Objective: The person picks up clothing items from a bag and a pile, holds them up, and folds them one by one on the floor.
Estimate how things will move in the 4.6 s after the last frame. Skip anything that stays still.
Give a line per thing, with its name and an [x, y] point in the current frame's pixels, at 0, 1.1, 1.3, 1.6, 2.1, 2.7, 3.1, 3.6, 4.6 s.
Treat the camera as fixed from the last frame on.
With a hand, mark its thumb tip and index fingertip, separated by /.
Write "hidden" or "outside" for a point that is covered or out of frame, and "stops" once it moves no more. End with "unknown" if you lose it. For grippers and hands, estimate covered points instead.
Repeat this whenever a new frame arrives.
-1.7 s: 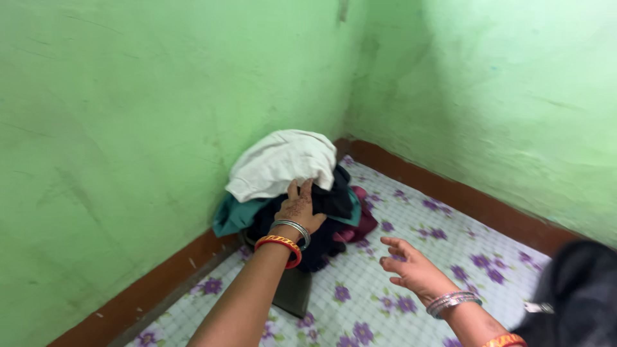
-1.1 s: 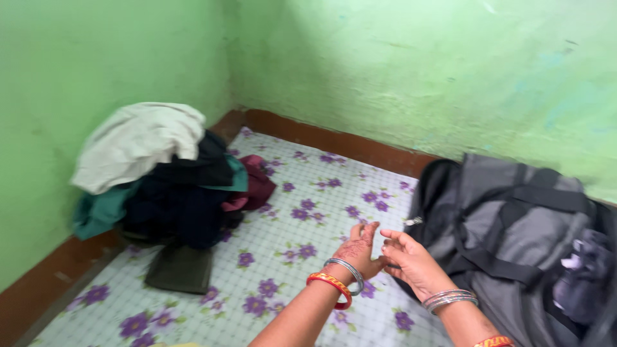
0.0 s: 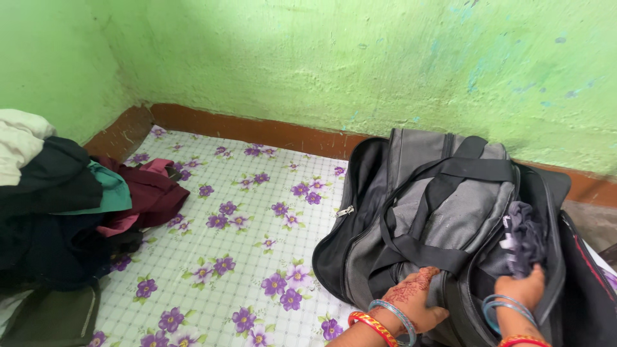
black T-shirt with white lettering: [522, 243] [238, 283] [248, 276] [243, 278] [221, 286] [234, 284] [230, 288] [226, 287] [231, 289]
left hand: [445, 316]/[432, 268] [221, 311]/[224, 302] [242, 313]/[247, 307] [214, 297]/[225, 306] [209, 310]/[207, 311] [192, 321]/[178, 307] [177, 317]/[169, 296] [270, 311]/[265, 298] [219, 280]/[218, 278]
right hand: [504, 269]/[533, 262] [265, 329]/[260, 296] [264, 332]/[251, 297] [259, 307]/[260, 302] [242, 311]/[240, 306] [293, 271]/[293, 274] [314, 287]/[311, 287] [311, 290]/[303, 285] [294, 298]/[302, 292]

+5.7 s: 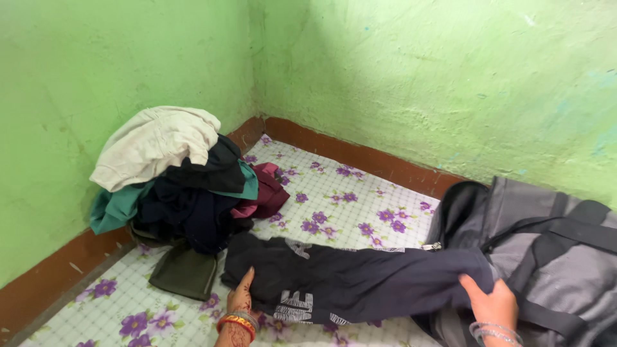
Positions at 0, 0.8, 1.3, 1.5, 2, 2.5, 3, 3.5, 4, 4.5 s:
black T-shirt with white lettering: [352, 282] [347, 299] [363, 282] [363, 288] [362, 291] [367, 323] [356, 323] [355, 314] [345, 300] [349, 293]
left hand: [248, 266]/[255, 266] [323, 304]/[328, 287] [364, 305]/[361, 293] [359, 300]/[355, 290] [321, 308]/[321, 296] outside [279, 302]/[273, 288] [273, 271]/[269, 270] [280, 240]/[273, 230] [254, 286]/[240, 285]
right hand: [461, 278]/[474, 275] [419, 282]/[422, 267] [375, 306]/[366, 280] [376, 315]/[374, 300] [421, 324]/[428, 314] outside [409, 335]/[410, 333] [406, 328]/[411, 309] [405, 263]/[417, 243] [371, 302]/[380, 271]

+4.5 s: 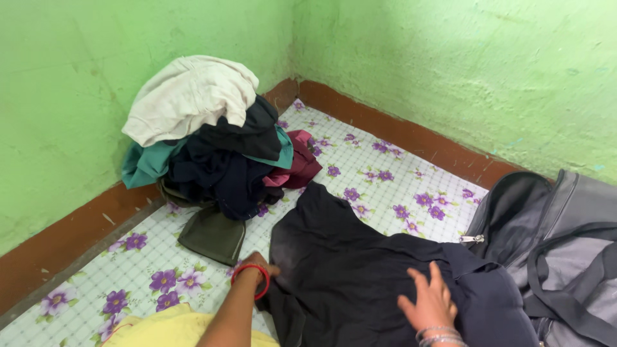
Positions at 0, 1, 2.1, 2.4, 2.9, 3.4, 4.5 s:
black T-shirt with white lettering: [376, 284] outside [369, 327] [393, 340] [386, 329] [389, 301] [381, 333]
left hand: [275, 265]/[260, 262] [390, 281]/[386, 261] [382, 254]/[374, 216] [398, 224]/[388, 192] [414, 258]/[393, 214] [394, 240]/[380, 204] [388, 302]/[376, 233]
right hand: [401, 298]/[414, 266] [416, 272]/[408, 281] [454, 231]/[445, 218] [421, 264]/[428, 225] [426, 268]/[438, 237] [434, 267]/[439, 240] [438, 247]/[429, 222]

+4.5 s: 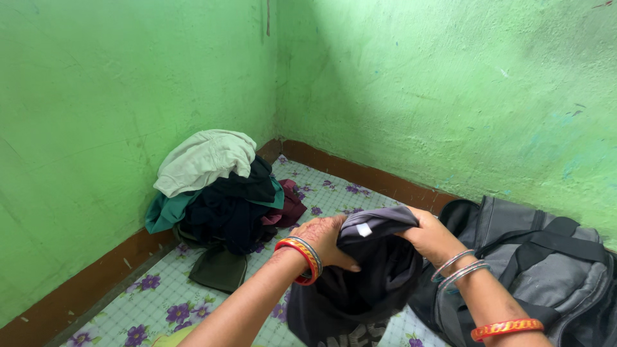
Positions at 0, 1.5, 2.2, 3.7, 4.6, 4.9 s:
black T-shirt with white lettering: [357, 284] [349, 271] [339, 241] [358, 278] [378, 280] [349, 287]
left hand: [358, 262]/[350, 228] [324, 262]/[320, 253] [336, 255]/[346, 269] [351, 240]/[338, 204] [309, 243]/[310, 238] [343, 231]/[350, 236]
right hand: [384, 230]/[379, 219] [445, 189]/[432, 192] [416, 183]/[401, 174] [406, 260]/[409, 249] [455, 225]/[444, 221] [391, 261]/[398, 241]

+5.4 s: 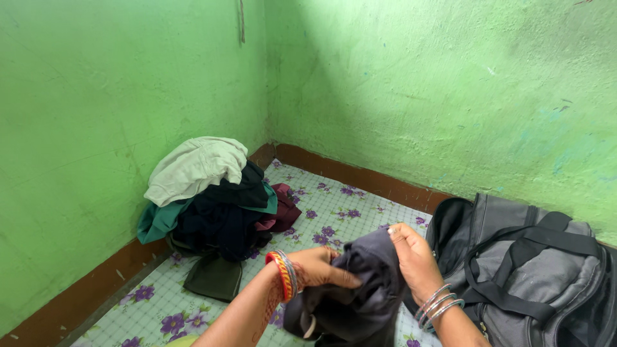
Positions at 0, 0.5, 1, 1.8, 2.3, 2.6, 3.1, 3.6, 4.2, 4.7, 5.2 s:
black T-shirt with white lettering: [359, 294] [358, 275] [369, 268] [347, 293] [372, 266] [347, 295] [358, 289] [347, 303] [367, 290] [355, 294] [350, 303]
left hand: [357, 285]/[347, 272] [342, 225]/[362, 232] [350, 250]/[356, 242] [353, 249]/[348, 231] [318, 246]/[315, 239] [346, 227]/[345, 242] [330, 252]/[329, 238] [335, 223]/[332, 236] [351, 235]/[357, 244] [365, 242]/[363, 241] [381, 259]/[381, 252]
right hand: [394, 231]/[386, 241] [409, 224]/[396, 238] [438, 206]/[424, 207] [364, 271]/[362, 261] [433, 200]/[426, 197] [372, 265]/[373, 225] [394, 228]/[388, 225] [359, 278]/[365, 278] [410, 236]/[405, 242] [401, 221]/[398, 229] [378, 262]/[371, 241]

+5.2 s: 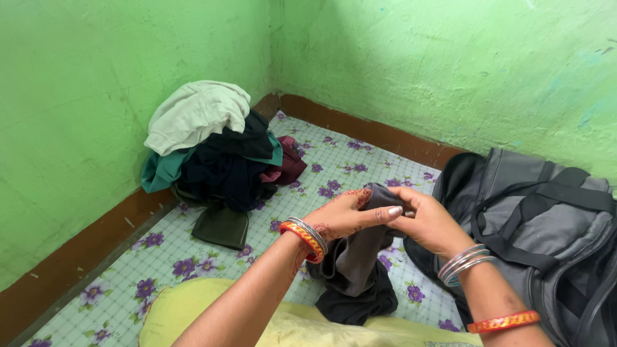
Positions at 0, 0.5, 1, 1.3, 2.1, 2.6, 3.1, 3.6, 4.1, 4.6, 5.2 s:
black T-shirt with white lettering: [357, 258] [383, 242] [368, 248] [362, 262] [368, 252] [370, 228] [342, 212] [353, 199] [371, 201] [349, 216] [358, 248]
left hand: [391, 214]/[390, 209] [361, 281]/[358, 252] [324, 181]/[332, 163] [349, 192]/[357, 159] [343, 198]/[345, 200] [321, 171]/[324, 167] [321, 138]/[318, 132] [313, 123]/[311, 115] [315, 150]/[317, 148] [327, 136]/[327, 133] [367, 170]/[366, 161]
right hand: [386, 219]/[380, 198] [404, 171]/[404, 167] [401, 199]/[407, 177] [358, 231]/[362, 204] [391, 205]/[374, 195] [421, 172]/[419, 169] [415, 170]/[410, 168] [457, 132]/[449, 122] [459, 126]/[444, 116] [446, 147]/[431, 136] [370, 189]/[373, 194]

